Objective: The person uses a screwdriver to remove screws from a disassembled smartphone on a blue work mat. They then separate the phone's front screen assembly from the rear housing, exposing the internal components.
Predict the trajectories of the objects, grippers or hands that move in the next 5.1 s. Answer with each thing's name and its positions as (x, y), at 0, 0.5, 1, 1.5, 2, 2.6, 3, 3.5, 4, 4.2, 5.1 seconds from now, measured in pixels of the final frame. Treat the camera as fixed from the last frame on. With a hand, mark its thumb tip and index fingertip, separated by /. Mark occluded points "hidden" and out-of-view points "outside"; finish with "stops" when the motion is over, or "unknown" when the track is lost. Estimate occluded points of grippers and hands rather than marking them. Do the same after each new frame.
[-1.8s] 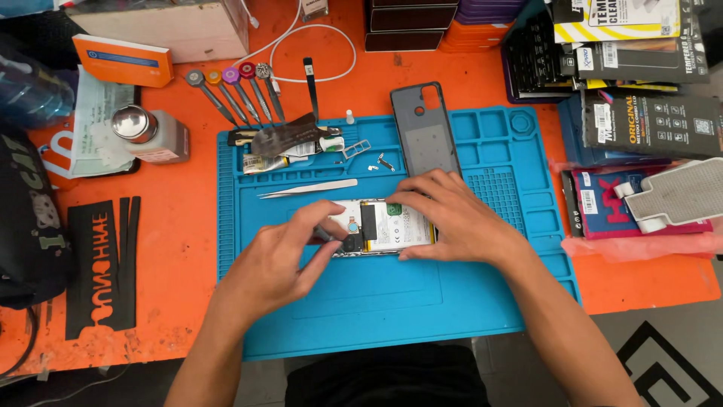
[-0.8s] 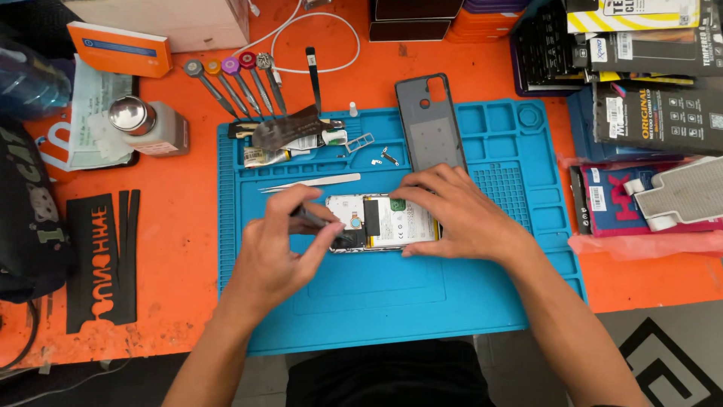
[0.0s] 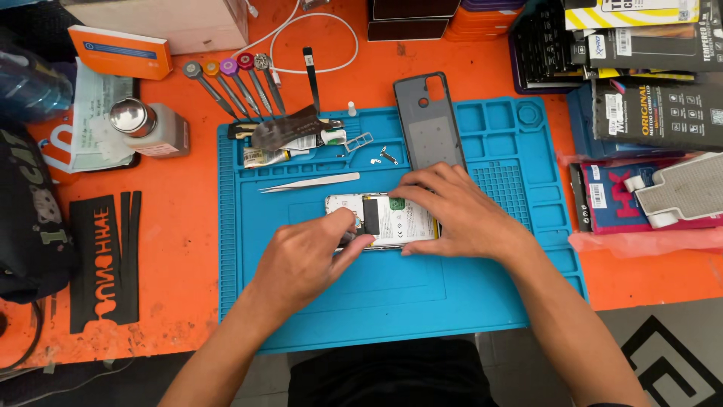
silver precision screwdriver: (349, 235) hidden hidden hidden (344, 221) (334, 219) (298, 198) (282, 198) (302, 207) (283, 197) (287, 184)
left hand: (363, 237)/(351, 226) (374, 238)/(357, 231) (374, 234)/(362, 224) (359, 244)/(376, 222) (359, 224)/(348, 202) (339, 219)/(333, 191) (311, 198)/(284, 166) (290, 197)/(261, 162) (308, 213)/(291, 180) (293, 201)/(270, 169) (288, 178)/(263, 159)

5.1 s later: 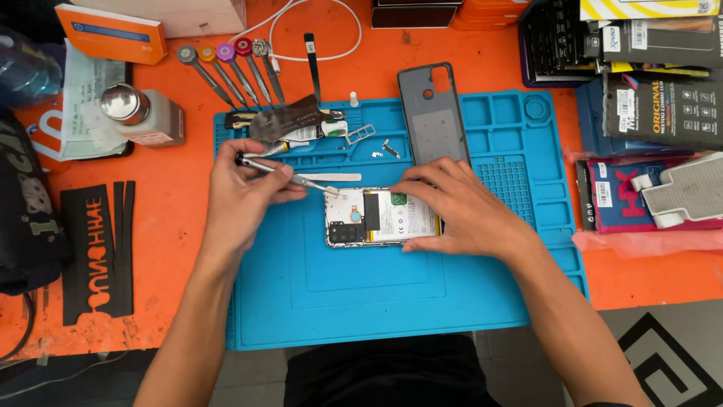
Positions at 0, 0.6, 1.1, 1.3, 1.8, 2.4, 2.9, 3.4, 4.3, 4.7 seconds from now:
silver precision screwdriver: (287, 175) (319, 173) (327, 195) (322, 193) (295, 195) (300, 212) (318, 209) (307, 201) (287, 195) (333, 179)
left hand: (289, 169)/(263, 149) (319, 170)/(293, 150) (327, 192)/(307, 169) (321, 188)/(301, 163) (295, 190)/(274, 163) (301, 211)/(288, 178) (322, 208)/(306, 178) (308, 193)/(286, 165) (289, 187)/(264, 160) (341, 178)/(310, 143)
right hand: (402, 253)/(396, 191) (401, 252)/(396, 192) (401, 253)/(397, 191) (401, 252)/(397, 190) (402, 253)/(396, 191) (403, 251)/(395, 191) (402, 251)/(396, 191) (403, 252)/(397, 191) (428, 251)/(427, 183) (427, 259)/(424, 193)

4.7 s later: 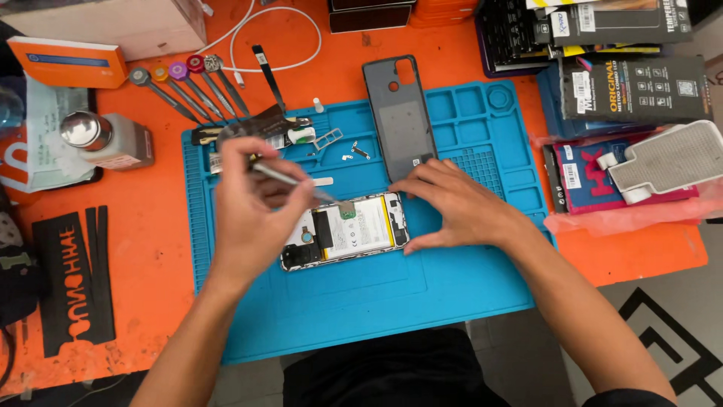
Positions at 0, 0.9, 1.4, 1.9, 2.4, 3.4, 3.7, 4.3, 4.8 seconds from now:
silver precision screwdriver: (298, 185) (368, 165) (398, 175) (383, 177) (397, 175) (357, 176) (371, 194) (393, 197) (398, 193)
left hand: (306, 184)/(271, 152) (374, 170)/(373, 143) (382, 181)/(407, 160) (397, 177)/(397, 163) (394, 176)/(390, 161) (367, 179)/(352, 146) (380, 199)/(376, 175) (401, 197)/(397, 178) (409, 199)/(424, 190)

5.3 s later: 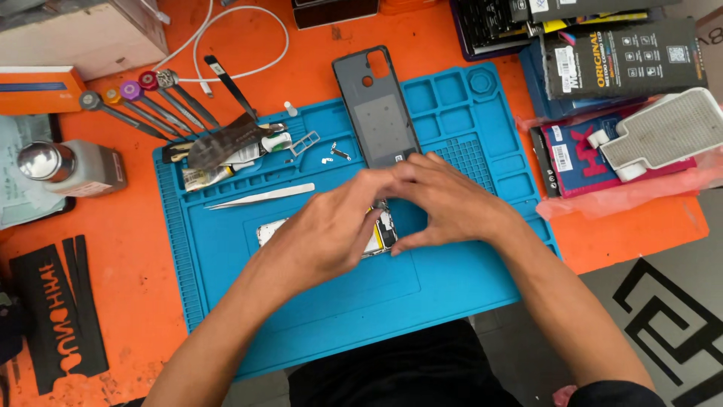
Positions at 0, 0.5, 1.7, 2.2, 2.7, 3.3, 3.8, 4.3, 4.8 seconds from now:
silver precision screwdriver: (380, 196) (385, 191) hidden hidden hidden (381, 214) (372, 207) (363, 221) hidden
left hand: (381, 210)/(396, 182) (385, 208)/(379, 195) (383, 221)/(381, 210) (406, 216)/(399, 227) (391, 227)/(388, 232) (385, 230)/(395, 208) (381, 218)/(385, 191) (372, 226)/(368, 203) (389, 242)/(395, 234)
right hand: (391, 257)/(388, 201) (392, 257)/(382, 197) (391, 260)/(377, 196) (391, 255)/(374, 197) (391, 256)/(379, 201) (391, 215)/(390, 216) (384, 211)/(378, 199) (382, 219)/(374, 196) (383, 224)/(372, 195)

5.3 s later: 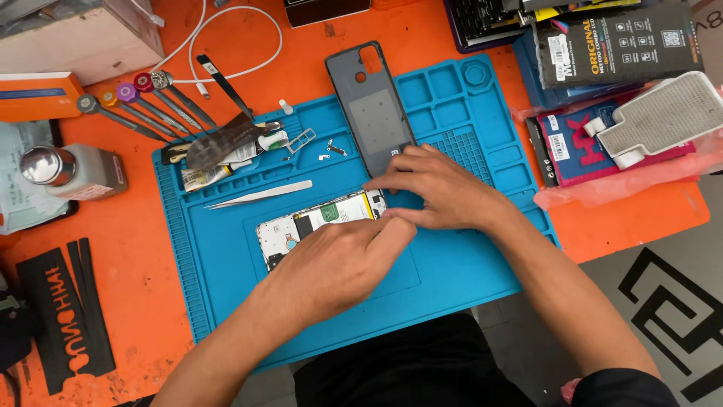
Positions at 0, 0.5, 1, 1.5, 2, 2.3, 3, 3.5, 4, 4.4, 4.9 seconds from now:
silver precision screwdriver: hidden hidden hidden (374, 222) (348, 202) (334, 190) (318, 171) (327, 175) (325, 174) (320, 171) (344, 183)
left hand: (384, 238)/(402, 240) (407, 230)/(384, 236) (399, 228)/(382, 233) (388, 230)/(384, 221) (356, 185)/(339, 169) (343, 173)/(325, 157) (330, 172)/(308, 153) (338, 170)/(311, 163) (336, 168)/(311, 162) (322, 165)/(304, 152) (341, 178)/(323, 159)
right hand: (381, 214)/(369, 189) (383, 214)/(370, 190) (383, 214)/(368, 190) (379, 215)/(369, 188) (378, 215)/(370, 188) (380, 212)/(372, 187) (389, 194)/(388, 201) (386, 191)/(389, 197) (382, 195)/(383, 188) (381, 208)/(378, 177) (398, 178)/(382, 165)

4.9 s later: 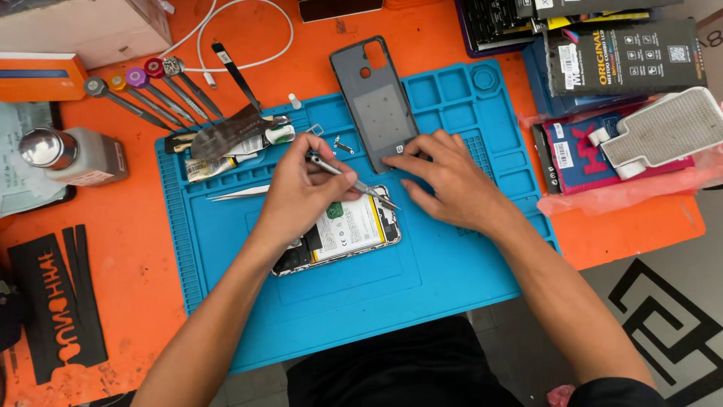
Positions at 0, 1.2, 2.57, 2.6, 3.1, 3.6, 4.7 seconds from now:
silver precision screwdriver: (352, 181) (351, 181) (356, 191) (356, 191) (368, 203) (357, 189) (356, 190)
left hand: (350, 176)/(333, 156) (351, 181)/(335, 161) (356, 191)/(340, 169) (357, 194)/(343, 171) (380, 201)/(371, 191) (364, 186)/(342, 167) (362, 188)/(342, 171)

